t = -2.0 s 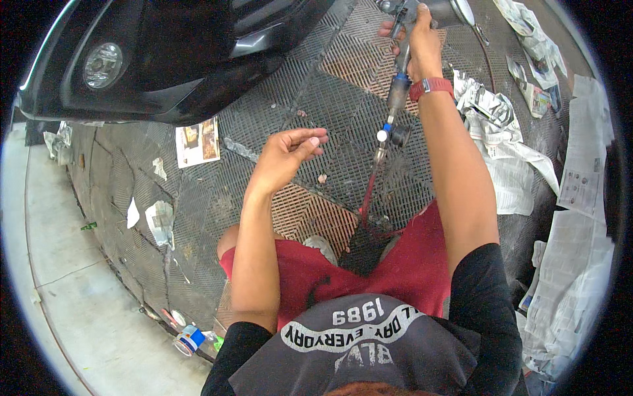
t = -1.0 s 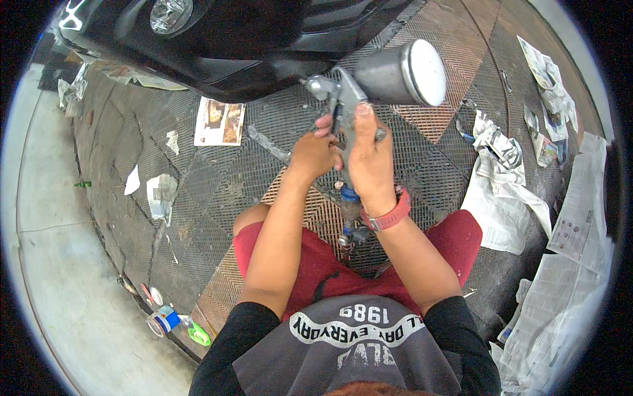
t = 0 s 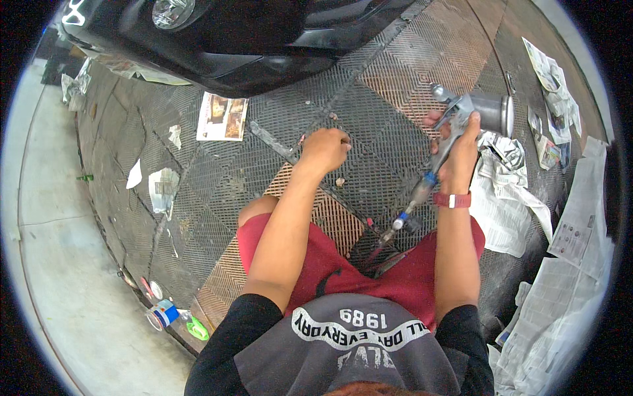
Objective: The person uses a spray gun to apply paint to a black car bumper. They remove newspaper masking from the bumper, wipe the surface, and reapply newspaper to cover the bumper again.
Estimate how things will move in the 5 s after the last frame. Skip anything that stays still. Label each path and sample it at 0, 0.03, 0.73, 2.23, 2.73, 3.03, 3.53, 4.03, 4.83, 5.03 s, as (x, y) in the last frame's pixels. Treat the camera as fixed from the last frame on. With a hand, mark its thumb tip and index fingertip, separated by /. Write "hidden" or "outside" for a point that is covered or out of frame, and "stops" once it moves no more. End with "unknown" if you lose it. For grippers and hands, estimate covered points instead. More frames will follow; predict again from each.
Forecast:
metal paint spray gun: (465, 111) (471, 104) (495, 195) (467, 259) (474, 255) (479, 252) hidden hidden (490, 264) (490, 264)
red air hose: (373, 254) (375, 246) hidden (487, 293) (493, 279) hidden hidden hidden hidden hidden
left hand: (346, 145)/(345, 140) (348, 145)/(346, 140) (366, 154)/(364, 148) (364, 169)/(361, 161) (343, 182)/(340, 156) (331, 183)/(319, 158) (322, 166)/(309, 146) (324, 168)/(312, 149) (261, 255)/(244, 243) (246, 293)/(227, 283)
right hand: (477, 113)/(445, 105) (482, 110)/(452, 103) (487, 205)/(485, 208) (460, 262)/(464, 262) (466, 260)/(475, 261) (479, 254)/(492, 265) (508, 219)/(516, 225) (468, 183)/(474, 179) (359, 201)/(358, 181) (345, 181)/(343, 163)

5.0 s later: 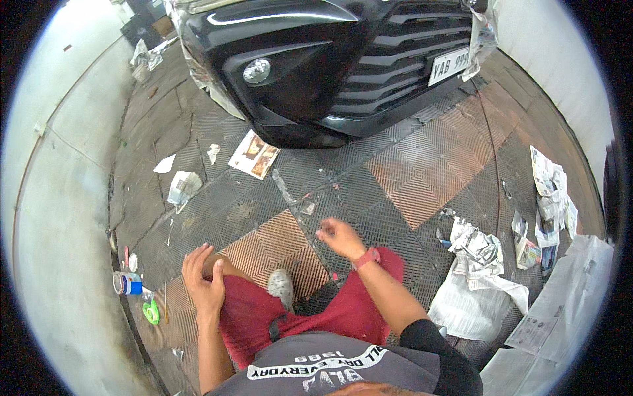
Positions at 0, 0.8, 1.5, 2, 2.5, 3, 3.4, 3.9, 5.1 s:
newspaper masking with yellow advert: hidden (298, 10) (298, 10) (298, 10) (293, 17) (295, 27) (293, 16) (266, 14) (258, 32)
small piece of masking tape: hidden (439, 1) (177, 141) (147, 132) (129, 123) (128, 117) hidden hidden hidden
left hand: (220, 263)/(211, 250) (243, 249)/(239, 237) (162, 148)/(188, 139) (139, 133)/(154, 131) (121, 123)/(137, 115) (120, 116)/(136, 113) (157, 14)/(174, 19) outside outside
right hand: (320, 230)/(325, 219) outside/(449, 5) (176, 126)/(212, 133) outside outside outside outside outside outside

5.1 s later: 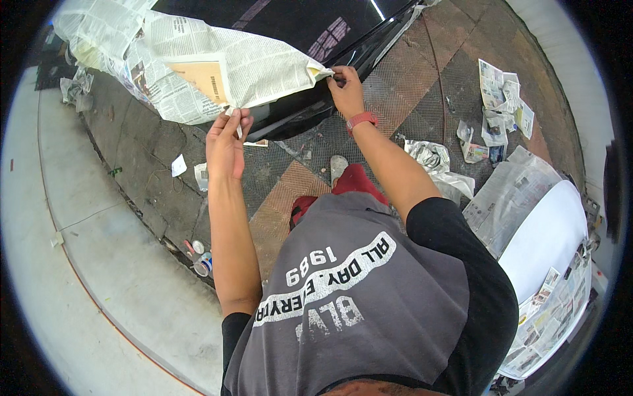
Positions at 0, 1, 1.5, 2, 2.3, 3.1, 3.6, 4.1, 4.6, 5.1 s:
newspaper masking with yellow advert: (226, 71) (220, 87) (237, 88) (218, 100) (206, 110) (156, 122) (156, 105) (167, 93) (171, 98) (180, 111)
left hand: (235, 112)/(236, 111) (224, 143)/(223, 137) (249, 129)/(252, 121) (209, 152)/(213, 149) (167, 170)/(171, 165) (130, 190)/(133, 183) (113, 178)/(117, 170) (133, 146)/(142, 143) (141, 141)/(151, 136) (139, 143)/(142, 135)
right hand: (330, 80)/(333, 67) (311, 118)/(313, 113) (284, 145)/(288, 142) (218, 202)/(216, 194) (206, 203)/(203, 191) (189, 140)/(196, 128) (166, 136)/(184, 129) (142, 145)/(149, 137) (209, 125)/(220, 121) (194, 125)/(198, 121)

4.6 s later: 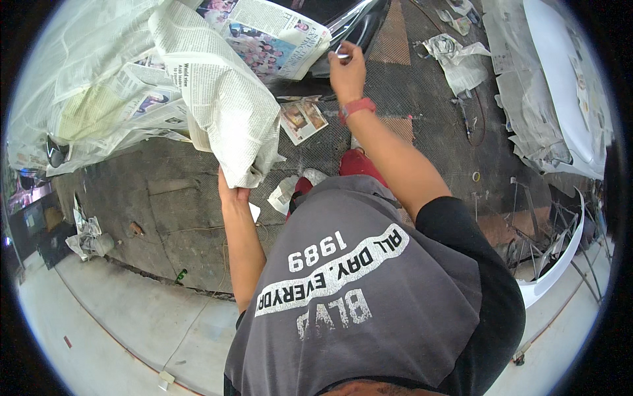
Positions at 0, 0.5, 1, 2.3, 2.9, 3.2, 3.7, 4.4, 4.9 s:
newspaper masking with yellow advert: (226, 104) (243, 108) (199, 115) (199, 127) (189, 122) (189, 123) (172, 115) (174, 121) (173, 128)
large taped newspaper covering: (104, 94) (104, 94) (104, 94) (104, 94) (104, 94) (104, 94) (104, 94) (96, 74) (90, 78)
left hand: (225, 155)/(232, 146) (228, 152)/(224, 144) (198, 162)/(181, 154) (194, 156)/(177, 147) (187, 152)/(178, 126) (148, 155)/(155, 118) (156, 116)/(174, 48) (171, 78)/(189, 25) (175, 61)/(190, 30)
right hand: (329, 56)/(338, 48) (313, 63)/(315, 59) (238, 132)/(235, 119) (230, 117)/(239, 101) (187, 108)/(215, 87) (199, 95)/(217, 84) (200, 96)/(210, 82) (197, 117)/(200, 102) (200, 120)/(203, 109)

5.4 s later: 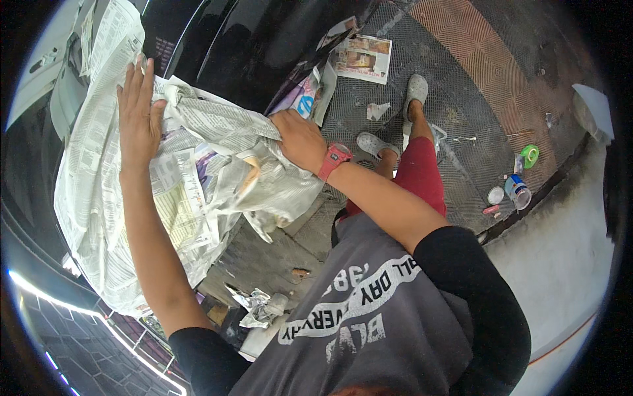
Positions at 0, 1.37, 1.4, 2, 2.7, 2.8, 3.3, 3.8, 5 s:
newspaper masking with yellow advert: (255, 163) (339, 153) (343, 156) (356, 151) (359, 136) (361, 134) (360, 103) (367, 104) (460, 83)
large taped newspaper covering: (119, 193) (177, 176) (177, 177) (152, 170) stops
left hand: (166, 96)/(152, 60) (141, 98)/(132, 65) (139, 95)/(128, 63) (324, 138)/(319, 98) (329, 92)/(316, 82) (330, 99)/(323, 86) (342, 121)/(344, 115) (362, 92)/(357, 95) (471, 60)/(465, 70)
right hand: (275, 134)/(272, 118) (363, 152)/(358, 147) (371, 152)/(368, 147) (382, 134)/(377, 126) (376, 125)/(369, 117) (377, 120)/(371, 113) (374, 98)/(359, 76) (377, 94)/(369, 91) (481, 89)/(484, 80)

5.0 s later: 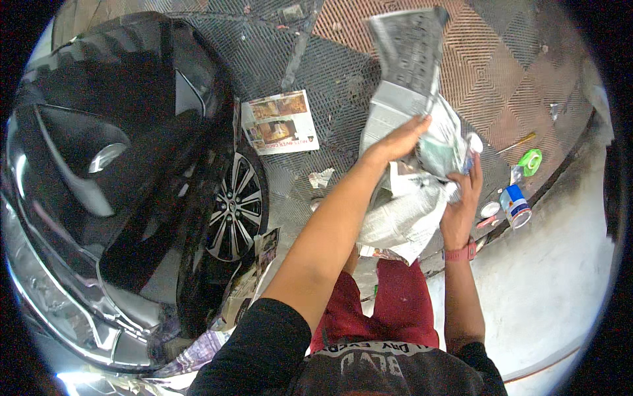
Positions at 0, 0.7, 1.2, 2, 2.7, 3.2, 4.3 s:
newspaper masking with yellow advert: (410, 163) (529, 152) hidden hidden hidden hidden hidden
left hand: (429, 116)/(423, 116) (586, 164)/(548, 137) unknown
right hand: (442, 189)/(450, 174) (557, 216)/(572, 218) unknown

